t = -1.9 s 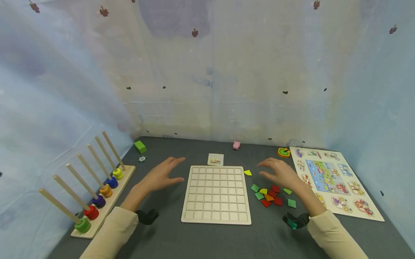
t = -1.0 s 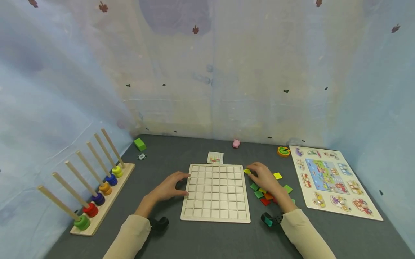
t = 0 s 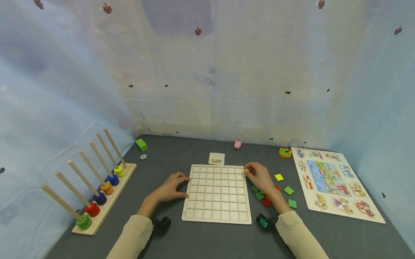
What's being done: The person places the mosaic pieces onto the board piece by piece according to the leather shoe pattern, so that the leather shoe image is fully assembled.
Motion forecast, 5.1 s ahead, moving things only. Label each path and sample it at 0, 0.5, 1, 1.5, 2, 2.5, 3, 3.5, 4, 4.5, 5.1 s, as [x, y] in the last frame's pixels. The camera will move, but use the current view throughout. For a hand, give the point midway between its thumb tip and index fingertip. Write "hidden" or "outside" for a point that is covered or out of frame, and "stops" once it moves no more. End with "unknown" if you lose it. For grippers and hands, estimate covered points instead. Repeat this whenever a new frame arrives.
yellow quarter-circle tile: [246, 170] [216, 181] [202, 187] stops
yellow quarter-circle tile: [264, 191] [264, 191] [264, 191] [264, 191] [264, 191] [264, 191] [264, 191] [265, 190] [252, 185] [223, 187] [216, 187]
right hand: [242, 172] [215, 180] [199, 185] [198, 188] [210, 185] [237, 185] [259, 187] [262, 191] [247, 186] [221, 188] [212, 187]

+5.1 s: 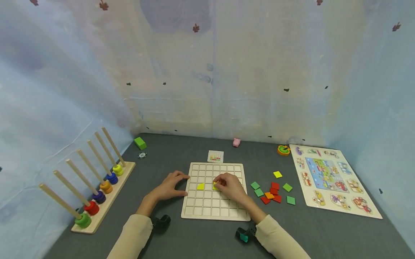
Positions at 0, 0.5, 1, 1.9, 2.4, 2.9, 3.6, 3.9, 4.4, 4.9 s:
orange square tile: [269, 195] [269, 195] [269, 195] [269, 195] [268, 195] [263, 191] [220, 193] [206, 195] [199, 195] [199, 194]
right hand: [211, 185] [211, 188] [218, 184] [257, 189] [265, 195] [260, 192] [216, 195] [203, 197] [197, 199] [197, 196]

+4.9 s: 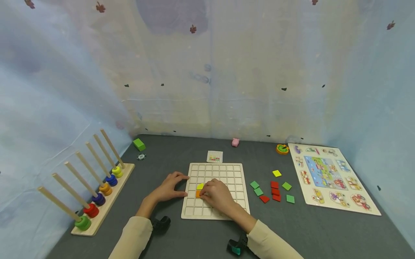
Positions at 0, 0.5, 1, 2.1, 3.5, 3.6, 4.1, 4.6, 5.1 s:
yellow square tile: [277, 173] [277, 173] [277, 173] [277, 173] [251, 176] [244, 177] [217, 190] [209, 196] [207, 195]
right hand: [197, 197] [201, 197] [227, 181] [269, 168] [246, 176] [240, 178] [213, 192] [208, 202] [205, 198]

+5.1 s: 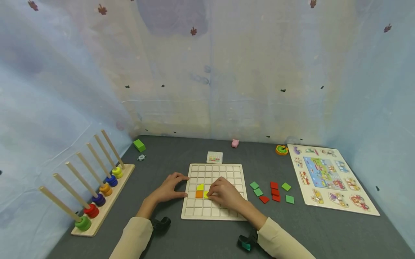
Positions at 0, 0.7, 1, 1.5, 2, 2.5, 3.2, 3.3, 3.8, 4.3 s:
green square tile: [254, 185] [254, 185] [254, 185] [254, 184] [241, 182] [215, 193] [202, 206] [201, 206] [198, 202] [199, 202]
right hand: [205, 198] [228, 184] [241, 183] [249, 184] [236, 185] [211, 195] [199, 210] [199, 209] [196, 206] [207, 197]

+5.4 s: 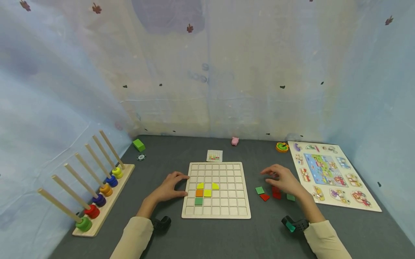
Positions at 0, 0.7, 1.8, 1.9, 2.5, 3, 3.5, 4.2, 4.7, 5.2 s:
red square tile: hidden [274, 182] [220, 192] [216, 195] [209, 202] stops
right hand: [262, 178] [270, 182] [215, 194] [211, 198] [205, 207] [206, 205] [226, 189] [258, 186] [268, 190] [267, 190]

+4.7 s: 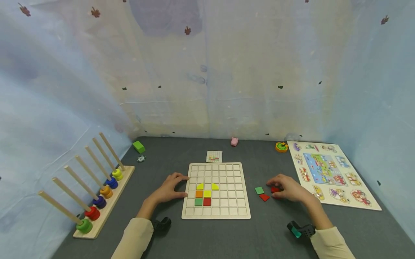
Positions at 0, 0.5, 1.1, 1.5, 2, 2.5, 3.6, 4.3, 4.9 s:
red square tile: [275, 190] [274, 189] [243, 187] [222, 198] [217, 202] stops
light green square tile: [286, 184] [286, 184] [286, 184] [286, 184] [286, 184] [286, 184] hidden [285, 184] [249, 186]
right hand: [268, 190] [267, 190] [238, 190] [217, 202] [214, 206] [213, 206] [270, 181] [280, 184] [245, 186]

